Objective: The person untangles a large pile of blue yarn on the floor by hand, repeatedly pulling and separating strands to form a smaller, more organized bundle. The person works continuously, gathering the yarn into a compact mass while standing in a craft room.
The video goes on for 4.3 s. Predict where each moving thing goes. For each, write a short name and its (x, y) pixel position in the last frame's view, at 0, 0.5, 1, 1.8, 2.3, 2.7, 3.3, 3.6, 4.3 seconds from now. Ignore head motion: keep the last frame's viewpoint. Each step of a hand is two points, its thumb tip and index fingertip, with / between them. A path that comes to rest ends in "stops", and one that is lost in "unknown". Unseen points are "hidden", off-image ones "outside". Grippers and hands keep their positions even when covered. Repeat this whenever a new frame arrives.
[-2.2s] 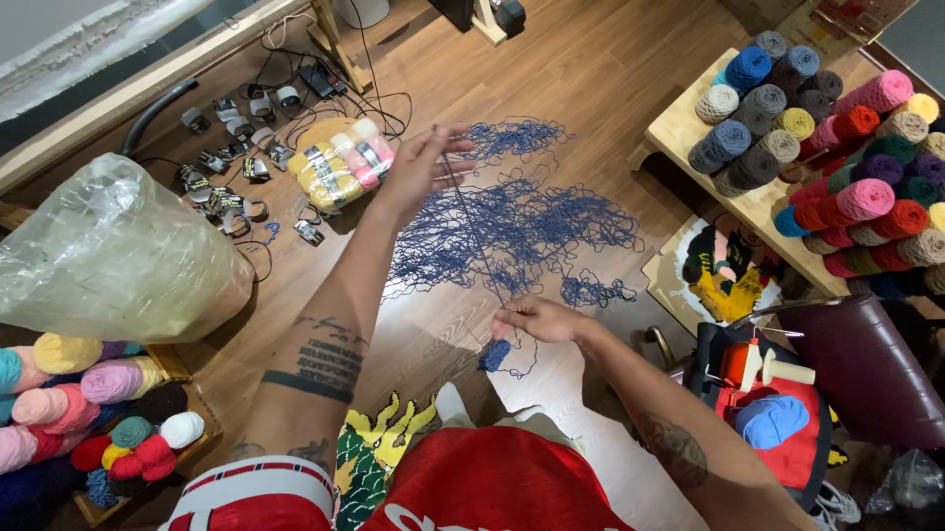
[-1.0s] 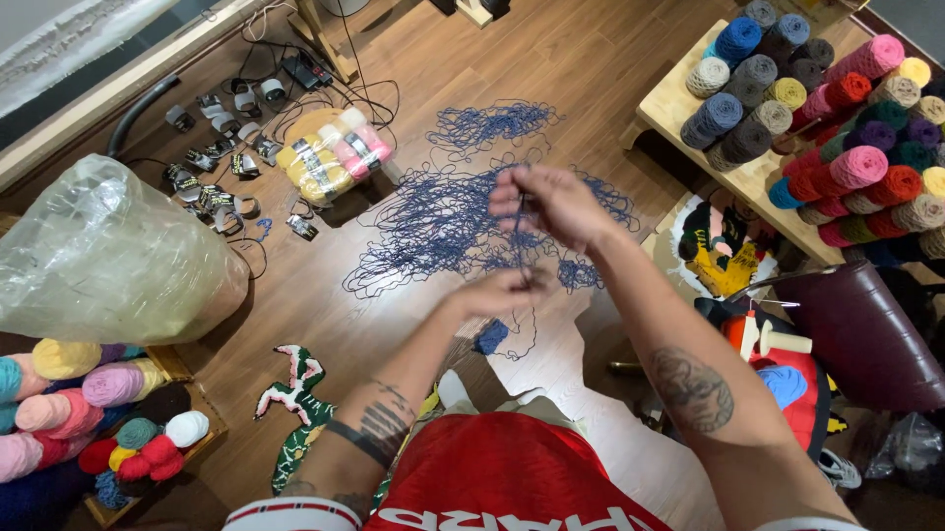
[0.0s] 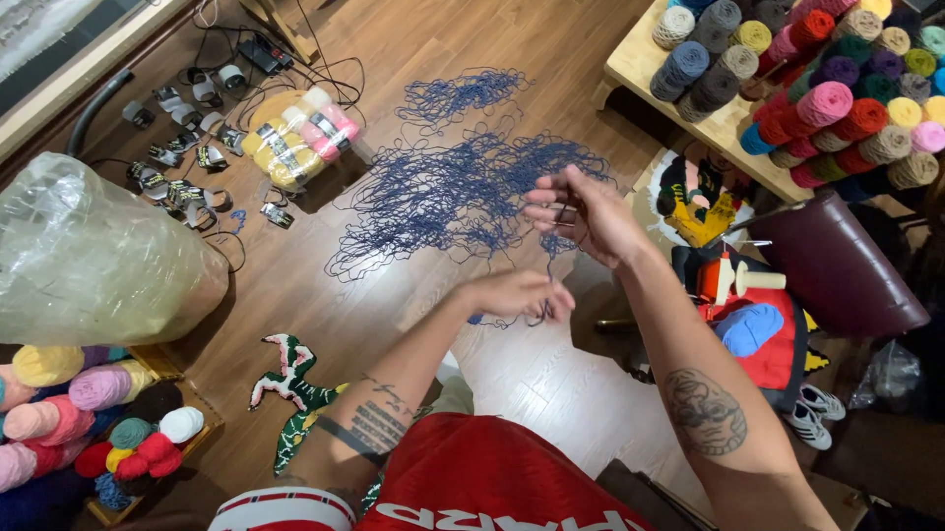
dark blue yarn: (554, 251) (522, 297) (523, 334) (531, 337) (534, 342) (495, 327) (465, 314) (428, 309) (469, 275)
left hand: (563, 285)/(573, 303) (521, 260)/(520, 250) (557, 267)/(574, 284) (555, 298)/(560, 315) (503, 355)/(512, 323) (506, 278)/(521, 300) (414, 314)/(419, 291) (452, 279)/(463, 287) (473, 331)/(486, 294)
right hand: (570, 165)/(541, 182) (543, 302)/(529, 326) (524, 349)/(494, 348) (571, 301)/(531, 284) (536, 310)/(519, 337) (503, 310)/(487, 312) (449, 283)/(439, 305) (391, 243)/(389, 261) (479, 219)/(454, 232)

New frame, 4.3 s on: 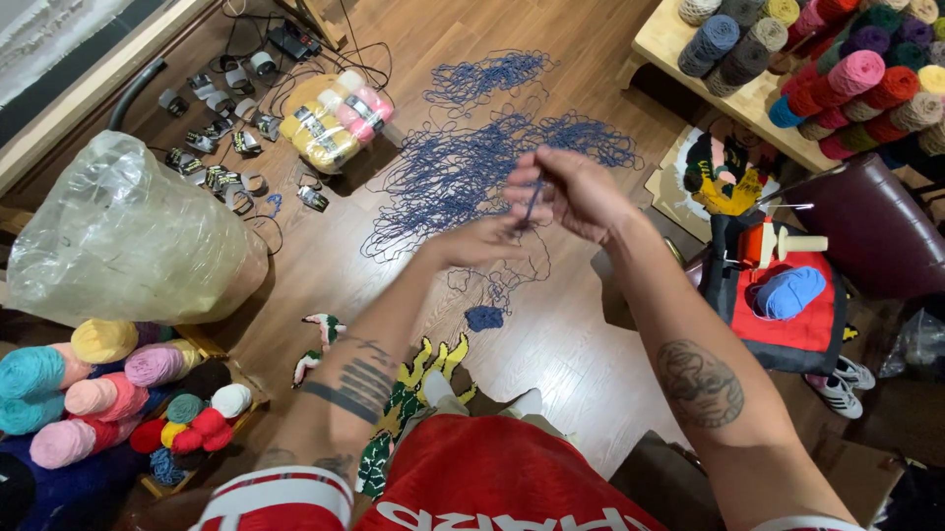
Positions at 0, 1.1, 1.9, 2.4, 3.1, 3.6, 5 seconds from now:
dark blue yarn: (530, 207) (652, 196) (630, 251) (601, 243) (621, 239) (625, 259) (639, 273)
left hand: (535, 261)/(543, 229) (636, 239)/(643, 230) (632, 266)/(631, 291) (641, 181)/(656, 200) (651, 180)/(670, 201) (648, 238)/(658, 257) (618, 305)/(624, 320)
right hand: (542, 147)/(517, 163) (671, 147)/(653, 145) (752, 148)/(729, 151) (588, 263)/(571, 273) (597, 265)/(575, 279) (667, 264)/(644, 241) (706, 195)/(696, 208)

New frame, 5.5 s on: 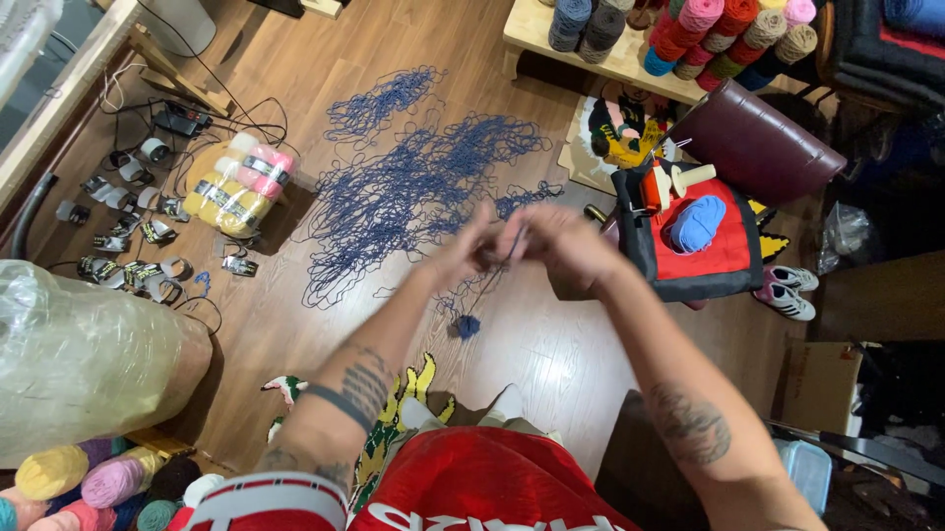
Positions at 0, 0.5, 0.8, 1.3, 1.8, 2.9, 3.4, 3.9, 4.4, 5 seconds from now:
dark blue yarn: (515, 243) (503, 251) (514, 248) (488, 262) (505, 258) (478, 244) (485, 277) (501, 254) (478, 260) (488, 262)
left hand: (492, 200)/(525, 223) (511, 202)/(534, 210) (505, 251)/(533, 285) (501, 208)/(526, 217) (495, 269)/(505, 283) (481, 183)/(502, 185) (495, 256)/(516, 271) (491, 235)/(525, 273) (503, 185)/(531, 194) (494, 244)/(509, 260)
right hand: (522, 209)/(502, 226) (496, 313)/(484, 304) (541, 184)/(519, 200) (481, 302)/(474, 311) (584, 207)/(583, 199) (473, 275)/(467, 293) (568, 224)/(563, 239) (538, 151)/(517, 175) (468, 290)/(461, 298) (560, 266)/(556, 254)

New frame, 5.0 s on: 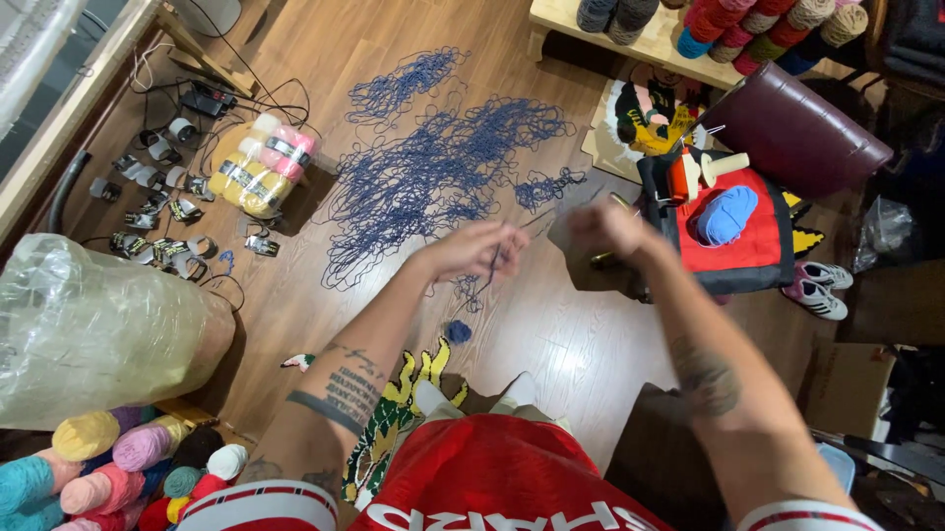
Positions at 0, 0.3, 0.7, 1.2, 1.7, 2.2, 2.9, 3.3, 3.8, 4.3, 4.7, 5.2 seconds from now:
dark blue yarn: (505, 245) (506, 225) (510, 260) (513, 233) (517, 233) (541, 254) (510, 229) (446, 245) (451, 229) (390, 250) (399, 259) (407, 259)
left hand: (512, 226)/(526, 243) (505, 175)/(546, 205) (496, 275)/(500, 298) (490, 217)/(527, 267) (522, 187)/(547, 194) (505, 299)/(507, 316) (502, 254)/(530, 270) (427, 196)/(455, 192) (471, 285)/(486, 298) (351, 213)/(376, 194) (389, 228)/(418, 223) (344, 280)/(330, 256)
right hand: (579, 251)/(575, 239) (509, 191)/(495, 219) (621, 181)/(623, 182) (563, 139)/(538, 167) (486, 287)/(482, 278) (701, 99)/(673, 128) (522, 132)/(505, 162) (449, 299)/(435, 290) (409, 103)/(405, 125) (380, 233)/(383, 260) (347, 151)/(353, 202) (396, 248)/(412, 276)

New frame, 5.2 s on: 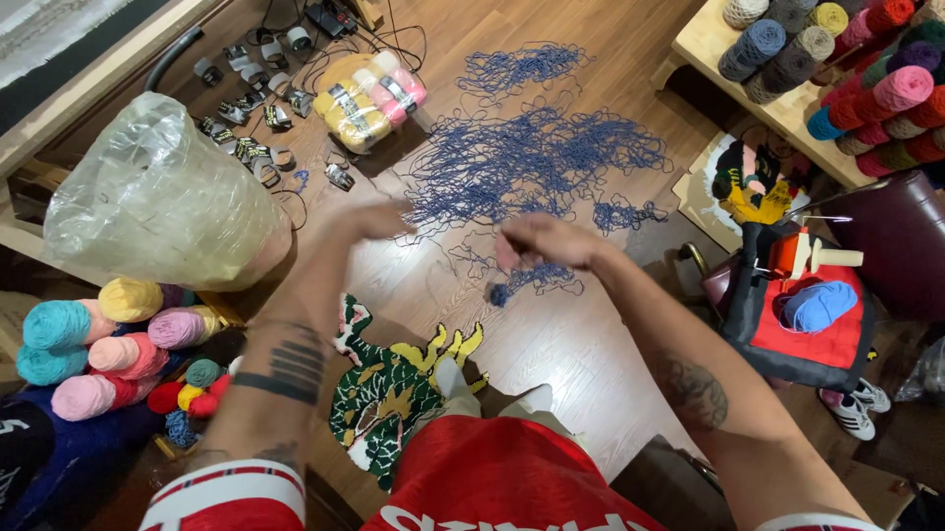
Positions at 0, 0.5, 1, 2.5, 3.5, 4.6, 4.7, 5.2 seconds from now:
dark blue yarn: (495, 236) (478, 211) (513, 221) (496, 206) (533, 204) (539, 219) (528, 211) (551, 240)
left hand: (424, 234)/(414, 207) (447, 128)/(465, 137) (533, 272)/(514, 242) (387, 54)/(400, 62) (570, 138)/(562, 162) (575, 118)/(572, 142) (547, 82)/(555, 93) (552, 286)/(546, 291)
right hand: (498, 222)/(501, 254) (482, 251)/(475, 272) (518, 158)/(500, 189) (576, 311)/(586, 326) (505, 255)/(531, 213) (512, 280)/(498, 279) (518, 288)/(512, 304) (596, 173)/(568, 204)

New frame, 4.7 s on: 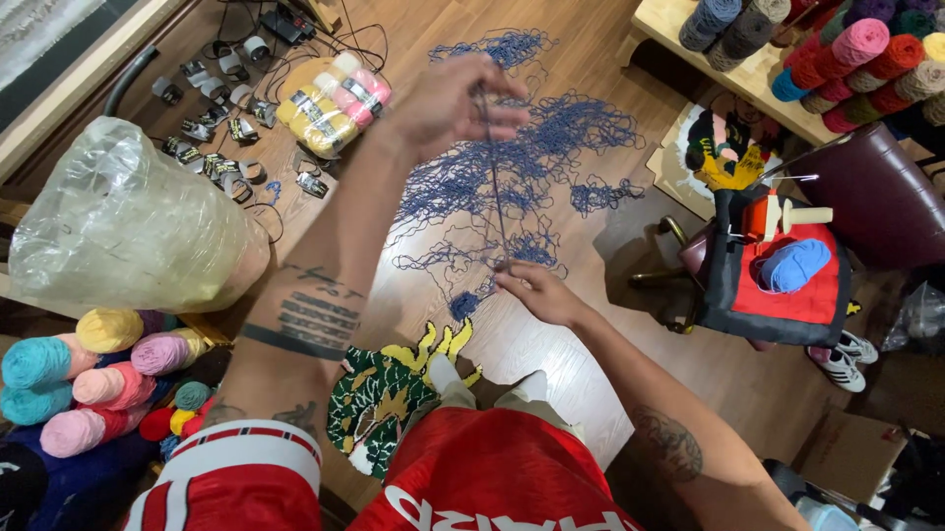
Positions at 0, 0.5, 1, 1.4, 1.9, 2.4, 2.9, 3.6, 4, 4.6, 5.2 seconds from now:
dark blue yarn: (496, 199) (523, 226) (505, 200) (613, 245) (573, 237) (563, 265) (524, 219) (442, 237) (464, 249) (465, 208) (412, 210)
left hand: (496, 67)/(506, 77) (529, 272)/(524, 277) (498, 79)/(518, 107) (588, 290)/(596, 300) (629, 178)/(640, 200) (534, 278)/(533, 302) (520, 248)/(537, 268) (417, 186)/(462, 175) (459, 252)/(479, 269) (483, 277)/(495, 283) (261, 101)/(296, 86)
right hand: (497, 277)/(492, 293) (558, 154)/(534, 188) (521, 305)/(526, 322) (661, 154)/(640, 167) (546, 273)/(522, 286) (650, 239)/(661, 252) (564, 123)/(533, 153) (439, 177)/(432, 213) (523, 176)/(533, 180) (477, 89)/(454, 115) (502, 274)/(511, 286)

